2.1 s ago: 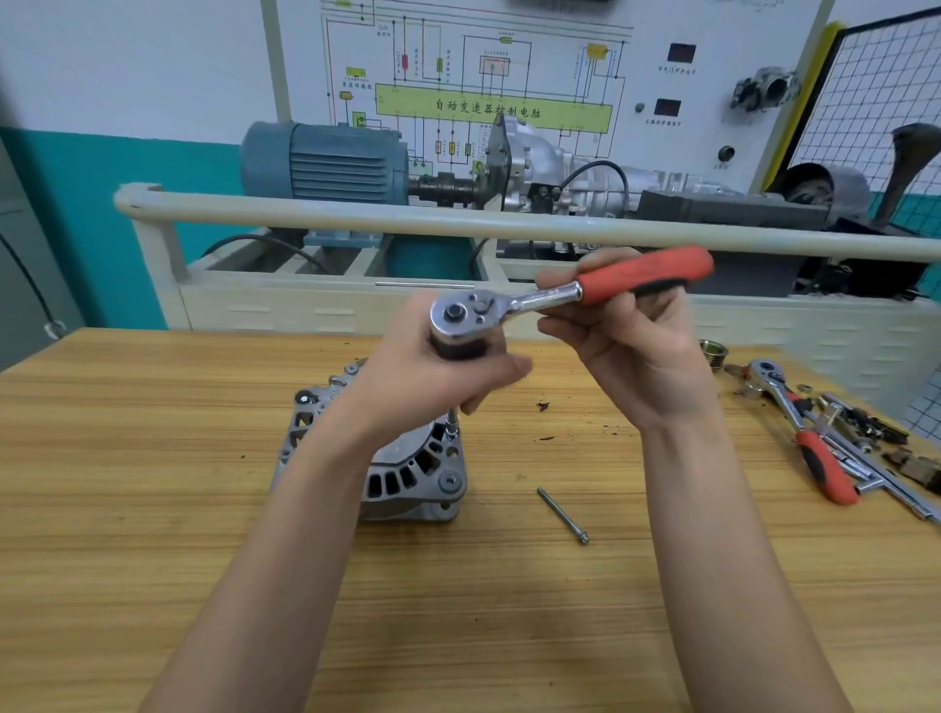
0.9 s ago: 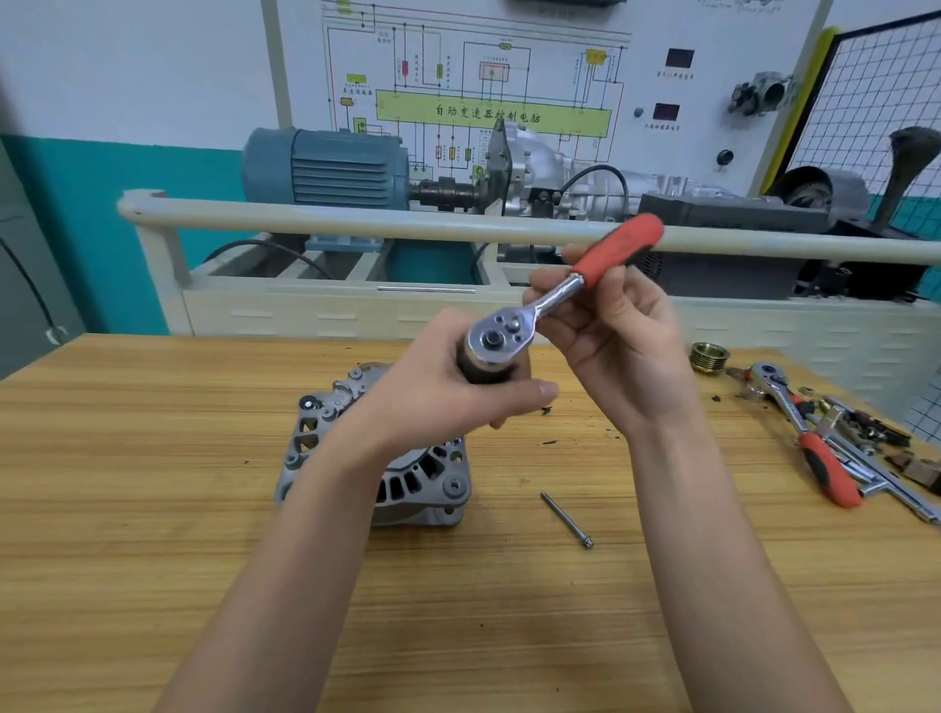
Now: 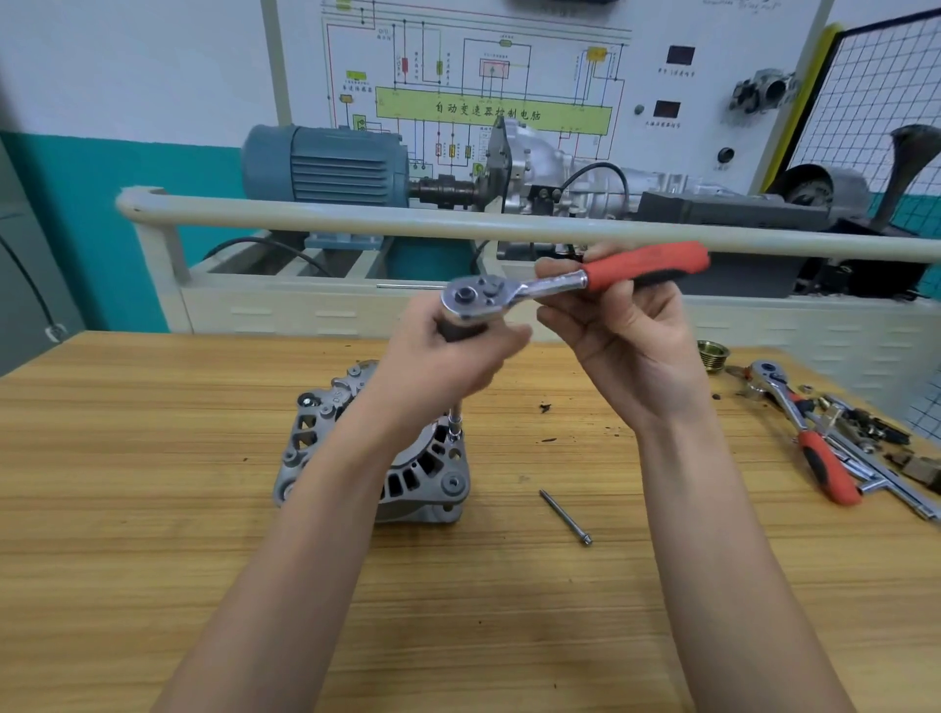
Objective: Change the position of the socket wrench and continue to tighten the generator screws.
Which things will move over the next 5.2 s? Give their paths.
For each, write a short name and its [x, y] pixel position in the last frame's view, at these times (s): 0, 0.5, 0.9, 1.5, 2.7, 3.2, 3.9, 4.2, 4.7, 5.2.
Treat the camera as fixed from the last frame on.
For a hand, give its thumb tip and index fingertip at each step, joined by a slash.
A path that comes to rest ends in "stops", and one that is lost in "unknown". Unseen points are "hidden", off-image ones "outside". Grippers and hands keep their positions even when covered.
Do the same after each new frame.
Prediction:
left hand: [527, 331]/[489, 358] [523, 343]/[488, 366] [543, 376]/[500, 399] [548, 369]/[501, 384] [545, 356]/[492, 382] [549, 365]/[502, 386] [532, 338]/[510, 367] [555, 367]/[514, 384] [528, 334]/[502, 363] [512, 318]/[490, 345]
right hand: [608, 271]/[574, 245] [592, 271]/[558, 250] [590, 264]/[548, 252] [584, 264]/[556, 255] [596, 266]/[557, 253] [607, 264]/[568, 251] [602, 281]/[575, 255] [605, 270]/[567, 251] [606, 284]/[577, 256] [591, 297]/[569, 264]

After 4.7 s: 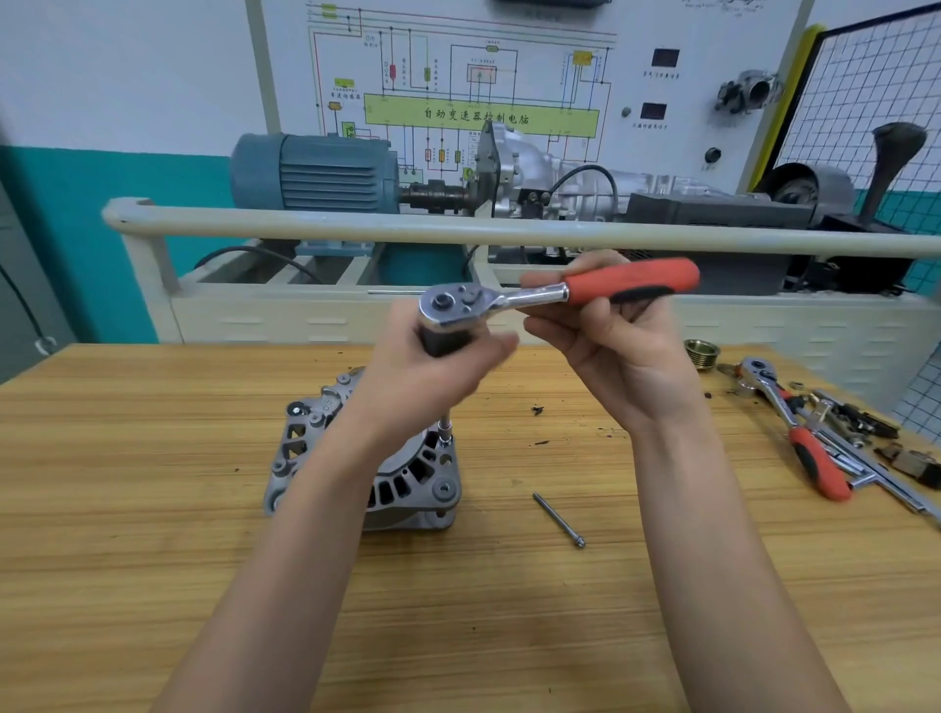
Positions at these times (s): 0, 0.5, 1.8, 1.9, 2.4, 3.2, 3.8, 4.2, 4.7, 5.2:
red-handled ratchet wrench with black socket extension: [523, 297] [512, 295] [523, 291] [516, 291] [523, 291] [528, 290] [529, 293] [535, 292] [544, 302] [535, 285]
left hand: [514, 339]/[486, 368] [497, 323]/[476, 351] [514, 379]/[479, 391] [507, 366]/[469, 379] [522, 372]/[482, 392] [497, 324]/[464, 365] [503, 322]/[478, 356] [532, 364]/[479, 386] [551, 401]/[495, 414] [541, 372]/[495, 385]
right hand: [586, 288]/[558, 261] [571, 302]/[550, 269] [565, 270]/[529, 258] [560, 271]/[529, 256] [558, 272]/[523, 261] [583, 288]/[560, 264] [586, 300]/[569, 272] [572, 272]/[539, 256] [567, 269]/[534, 256] [575, 270]/[542, 259]

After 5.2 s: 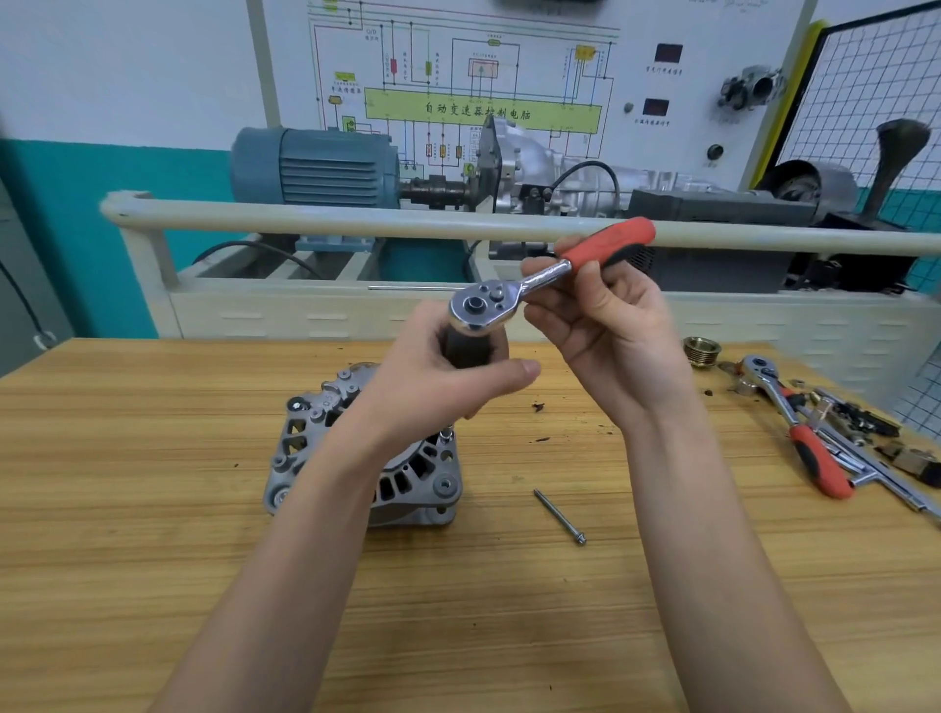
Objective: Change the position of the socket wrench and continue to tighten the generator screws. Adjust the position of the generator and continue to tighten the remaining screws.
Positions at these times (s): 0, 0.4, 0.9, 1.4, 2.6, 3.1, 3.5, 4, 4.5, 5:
red-handled ratchet wrench with black socket extension: [538, 279] [516, 292] [539, 277] [496, 270] [317, 361] [331, 362] [326, 360] [206, 347] [252, 388] [223, 334]
silver generator (alternator): [388, 462] [388, 462] [388, 462] [388, 462] [388, 462] [388, 462] [388, 462] [361, 455] [372, 457] [413, 468]
long steel screw: hidden hidden hidden hidden [442, 405] [518, 481] [519, 502] hidden hidden hidden
left hand: [544, 368]/[498, 381] [497, 317]/[470, 347] [511, 325]/[480, 356] [465, 283]/[447, 326] [327, 377]/[324, 429] [342, 376]/[331, 427] [343, 378]/[331, 419] [221, 356]/[235, 378] [264, 393]/[269, 432] [236, 347]/[251, 365]
right hand: [579, 264]/[546, 253] [577, 307]/[559, 269] [585, 268]/[559, 249] [527, 311]/[504, 273] [452, 384]/[452, 371] [536, 477]/[536, 471] [539, 529]/[530, 519] [384, 393]/[404, 362] [397, 397]/[411, 364] [427, 413]/[441, 374]

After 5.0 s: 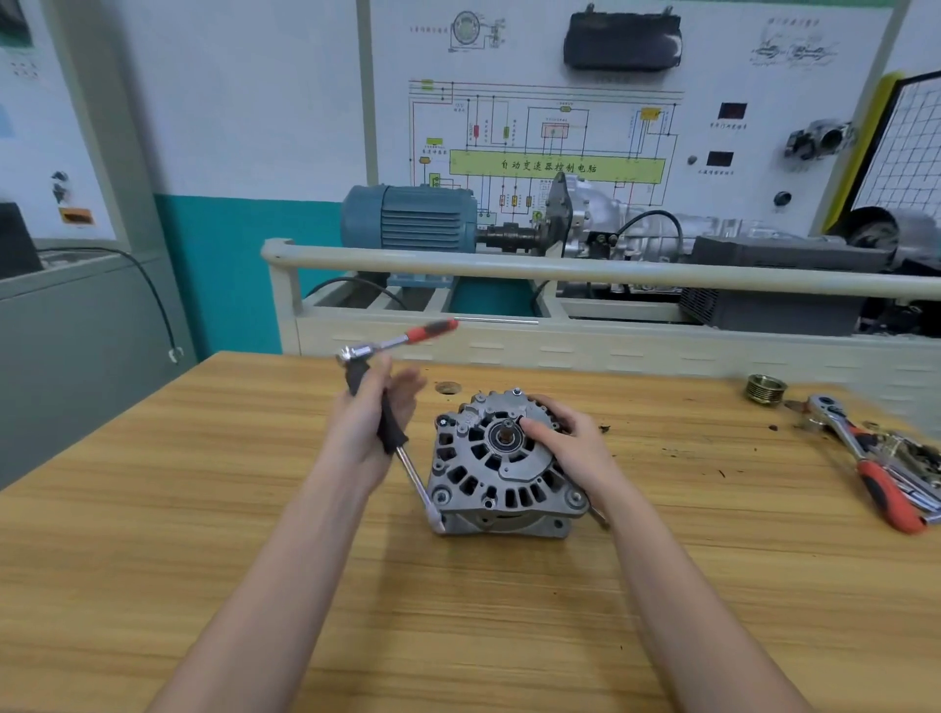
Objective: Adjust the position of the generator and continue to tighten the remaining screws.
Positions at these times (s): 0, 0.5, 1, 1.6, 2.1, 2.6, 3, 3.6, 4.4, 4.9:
red-handled ratchet wrench with black socket extension: [382, 345] [387, 258] [455, 268] [523, 297] [463, 293] [483, 291] [481, 294] [486, 291] [495, 312] [498, 303]
left hand: [391, 355]/[398, 369] [409, 288]/[404, 306] [459, 301]/[445, 323] [509, 326]/[477, 340] [462, 328]/[440, 346] [470, 323]/[460, 344] [470, 328]/[456, 350] [488, 329]/[458, 343] [485, 333]/[459, 355] [500, 352]/[459, 359]
right hand: [519, 418]/[528, 389] [518, 419]/[525, 389] [519, 420]/[525, 391] [519, 420]/[525, 390] [519, 419]/[524, 388] [538, 397]/[551, 356] [549, 270]/[528, 259] [544, 271]/[521, 256] [547, 307]/[567, 304] [551, 269]/[564, 264]

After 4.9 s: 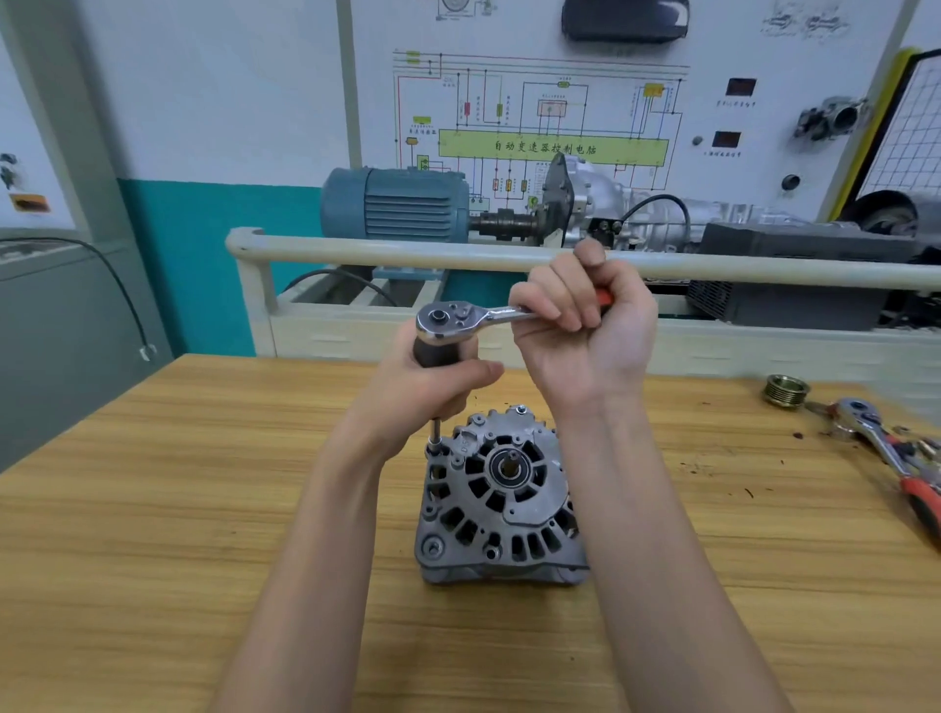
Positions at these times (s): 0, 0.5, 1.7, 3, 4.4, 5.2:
left hand: [505, 374]/[454, 386] [500, 383]/[453, 385] [493, 337]/[459, 362] [496, 350]/[458, 370] [501, 352]/[464, 374] [497, 343]/[462, 365]
right hand: [572, 268]/[591, 262] [612, 232]/[602, 284] [581, 326]/[558, 302] [579, 300]/[554, 271] [576, 294]/[548, 273] [566, 293]/[538, 272]

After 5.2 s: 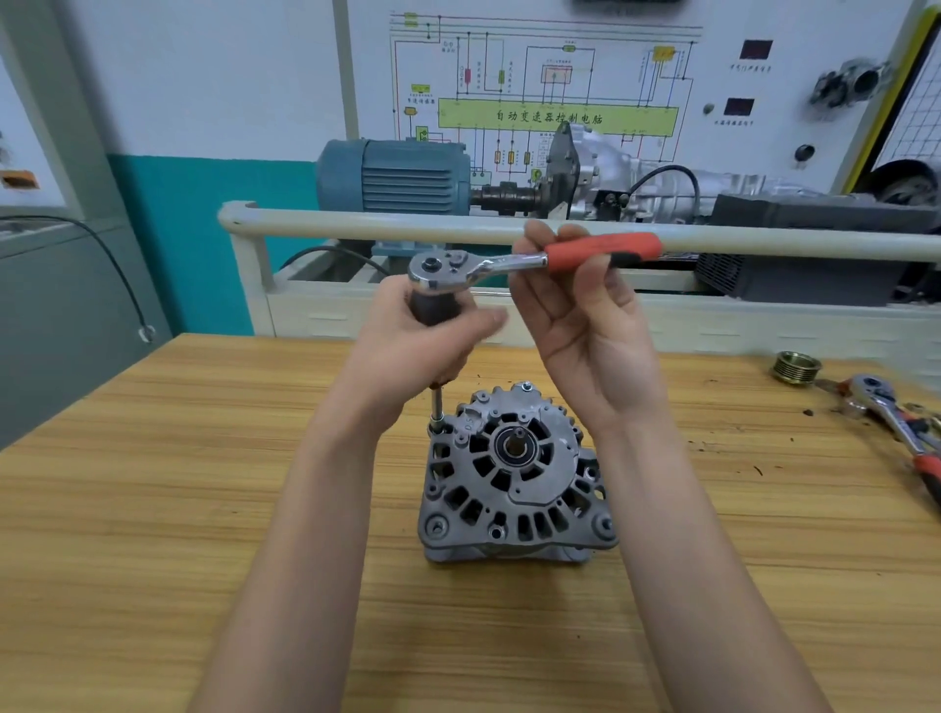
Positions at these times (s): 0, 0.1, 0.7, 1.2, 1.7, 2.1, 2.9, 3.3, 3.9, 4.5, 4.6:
red-handled ratchet wrench with black socket extension: [506, 263] [511, 270] [513, 270] [513, 276] [517, 270] [518, 291] [511, 286] [512, 270] [505, 271] [511, 274] [513, 271]
left hand: [504, 314]/[466, 337] [515, 341]/[475, 361] [489, 299]/[464, 324] [494, 301]/[463, 326] [515, 351]/[471, 369] [487, 307]/[466, 333] [491, 289]/[471, 324] [508, 321]/[465, 344] [503, 328]/[448, 351] [508, 338]/[462, 361] [509, 321]/[464, 350]
right hand: [579, 258]/[548, 234] [573, 257]/[539, 234] [591, 278]/[569, 246] [590, 275]/[566, 240] [572, 258]/[535, 234] [594, 323]/[587, 269] [589, 312]/[572, 264] [578, 258]/[540, 236] [576, 259]/[534, 238] [577, 259]/[535, 240] [583, 258]/[543, 236]

